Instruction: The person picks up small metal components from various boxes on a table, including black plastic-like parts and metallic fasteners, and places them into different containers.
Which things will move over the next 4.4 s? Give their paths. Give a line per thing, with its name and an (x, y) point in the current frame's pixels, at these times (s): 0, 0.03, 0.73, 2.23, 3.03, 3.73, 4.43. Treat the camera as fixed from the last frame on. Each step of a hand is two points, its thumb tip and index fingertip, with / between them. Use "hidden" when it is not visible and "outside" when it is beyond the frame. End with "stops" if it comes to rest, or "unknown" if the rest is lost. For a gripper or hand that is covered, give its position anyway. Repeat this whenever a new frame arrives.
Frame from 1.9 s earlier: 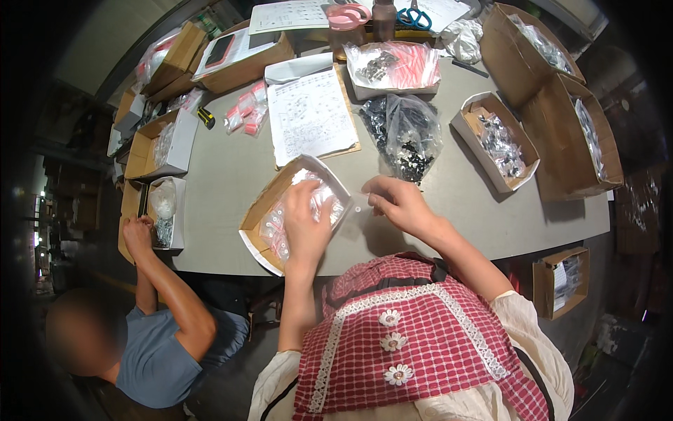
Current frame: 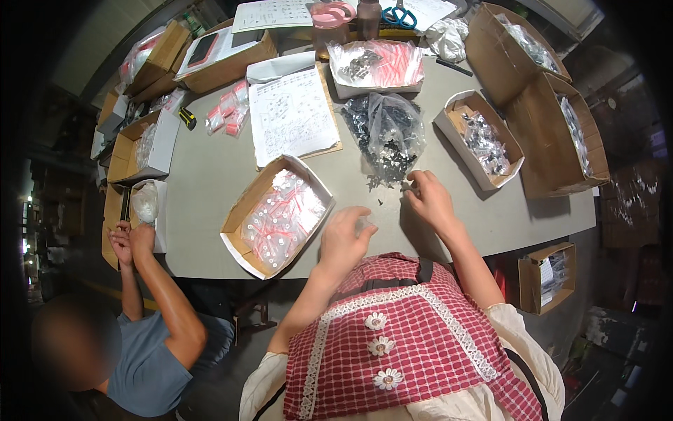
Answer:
small clear zip bag with washers: (363, 224) (362, 224) (365, 225) (369, 224) (384, 232) (379, 243) hidden
pinch of small black screws: (405, 185) (404, 184) (404, 196) (406, 194) (387, 222) (381, 243) hidden
left hand: (372, 228)/(366, 213) (373, 228)/(367, 213) (376, 230)/(368, 214) (381, 227)/(377, 210) (376, 221)/(385, 224) (377, 225)/(375, 225) (287, 187)/(282, 187)
right hand: (406, 194)/(408, 178) (406, 194)/(408, 177) (414, 205)/(413, 191) (404, 200)/(411, 199) (394, 217)/(393, 215) (383, 227)/(389, 228) (428, 188)/(425, 181)

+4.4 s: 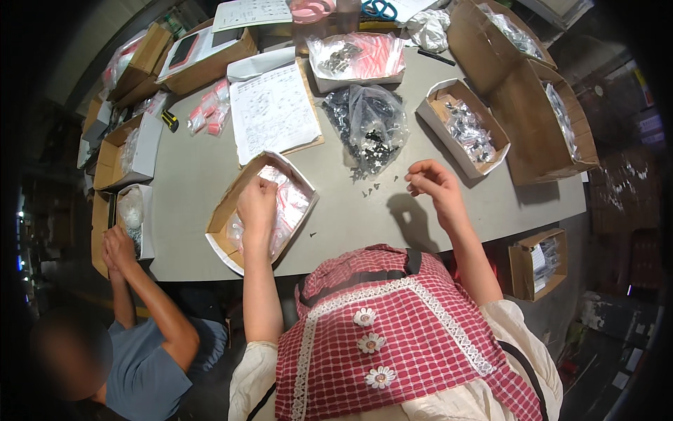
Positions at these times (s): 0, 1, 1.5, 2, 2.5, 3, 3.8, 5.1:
small clear zip bag with washers: hidden (354, 219) (362, 230) (366, 240) (368, 216) (356, 218) stops
pinch of small black screws: hidden hidden hidden hidden (374, 188) (382, 186) (371, 188) (354, 212)
left hand: (272, 182)/(267, 183) (348, 210)/(344, 207) (358, 220)/(357, 227) (366, 231)/(366, 239) (364, 228)/(360, 219) (367, 221)/(360, 206) (362, 218)/(352, 200) (363, 222)/(354, 200)
right hand: (414, 178)/(411, 171) (363, 217)/(366, 219) (365, 225)/(373, 234) (371, 238)/(379, 245) (377, 217)/(385, 215) (387, 189)/(388, 179) (373, 195)/(371, 183) (372, 214)/(364, 209)

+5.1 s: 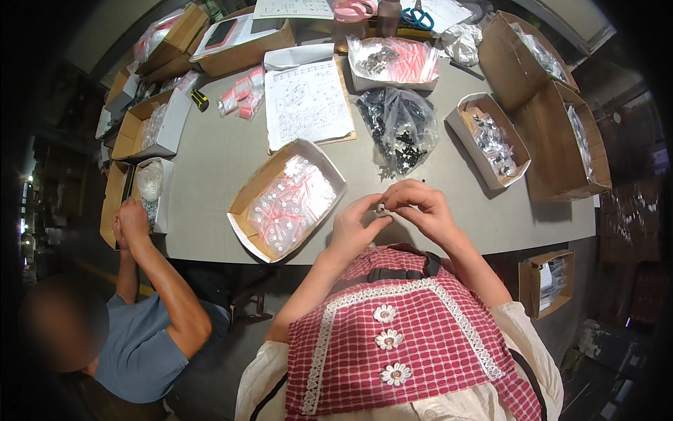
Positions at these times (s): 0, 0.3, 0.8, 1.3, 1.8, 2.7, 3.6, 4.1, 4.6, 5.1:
small clear zip bag with washers: (379, 213) (378, 215) (384, 218) (376, 238) (382, 250) hidden hidden hidden hidden hidden
small clear zip bag with washers: hidden hidden hidden hidden hidden hidden (389, 213) (410, 241) (426, 237) (435, 239)
pinch of small black screws: (382, 207) hidden hidden hidden (383, 255) hidden hidden hidden hidden hidden
left hand: (387, 219)/(380, 197) (390, 222)/(389, 204) (384, 216)/(383, 214) (371, 234)/(368, 231) (374, 237)/(371, 238) (307, 189)/(303, 192) (389, 218)/(389, 216) (405, 234)/(404, 231) (423, 229)/(414, 234) (431, 228)/(430, 237)
right hand: (398, 211)/(391, 205) (399, 214)/(392, 208) (387, 219)/(391, 210) (378, 238)/(383, 232) (386, 242)/(389, 243) (364, 241)/(357, 230) (401, 207)/(399, 198) (415, 233)/(415, 233) (426, 238)/(437, 235) (435, 228)/(441, 235)

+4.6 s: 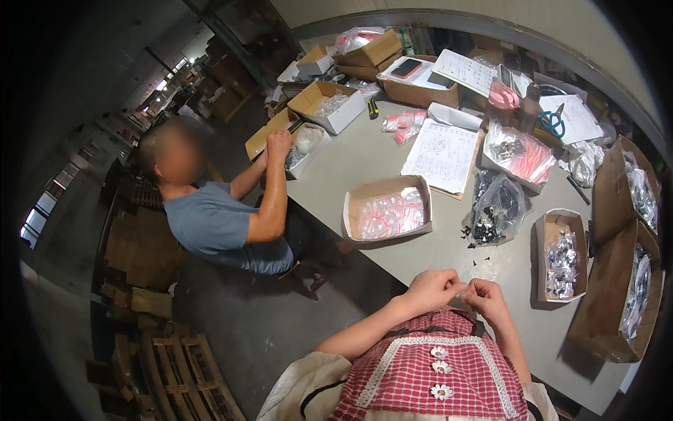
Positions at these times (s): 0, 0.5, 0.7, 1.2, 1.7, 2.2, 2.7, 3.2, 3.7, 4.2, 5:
small clear zip bag with washers: (461, 295) (466, 300) (471, 292) (477, 279) (443, 270) hidden hidden hidden (455, 269) (461, 271) (462, 259)
pinch of small black screws: hidden hidden hidden hidden (465, 236) (483, 263) (488, 270) (480, 268) (484, 273) (465, 265) (465, 259)
left hand: (461, 286)/(454, 287) (468, 289)/(463, 296) (467, 288)/(459, 288) (470, 296)/(474, 280) (445, 273)/(444, 264) (450, 258)/(456, 247) (457, 261)/(464, 249) (461, 255)/(466, 245) (461, 274)/(468, 262) (463, 278)/(471, 263) (460, 268)/(468, 255)
right hand: (461, 296)/(470, 300) (471, 291)/(471, 300) (475, 287)/(478, 292) (474, 287)/(480, 272) (459, 257)/(465, 241) (475, 285)/(486, 263) (487, 283)/(490, 270) (478, 280)/(476, 269) (487, 271)/(488, 269) (472, 270)/(473, 264) (469, 261)/(473, 256)

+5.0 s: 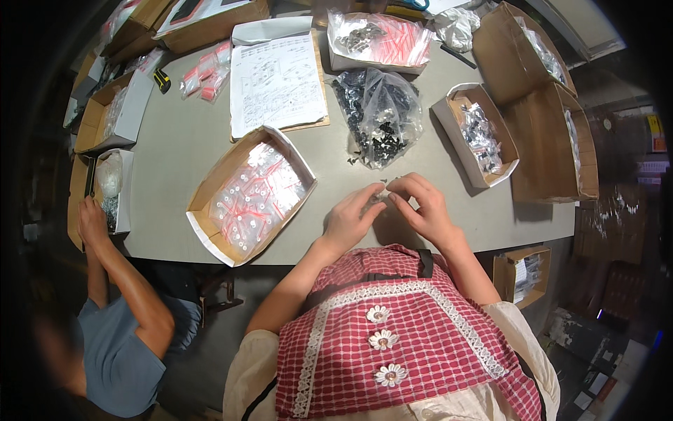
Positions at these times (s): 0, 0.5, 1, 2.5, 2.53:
small clear zip bag with washers: (379, 198) (378, 202) (381, 196) (396, 206) (396, 206)
left hand: (380, 206)/(380, 187) (381, 209)/(384, 187) (378, 206)/(379, 177) (390, 206)/(383, 204) (391, 206)/(383, 205)
right hand: (392, 198)/(392, 189) (393, 201)/(393, 195) (403, 198)/(406, 194) (408, 212)/(408, 210) (410, 213)/(410, 211)

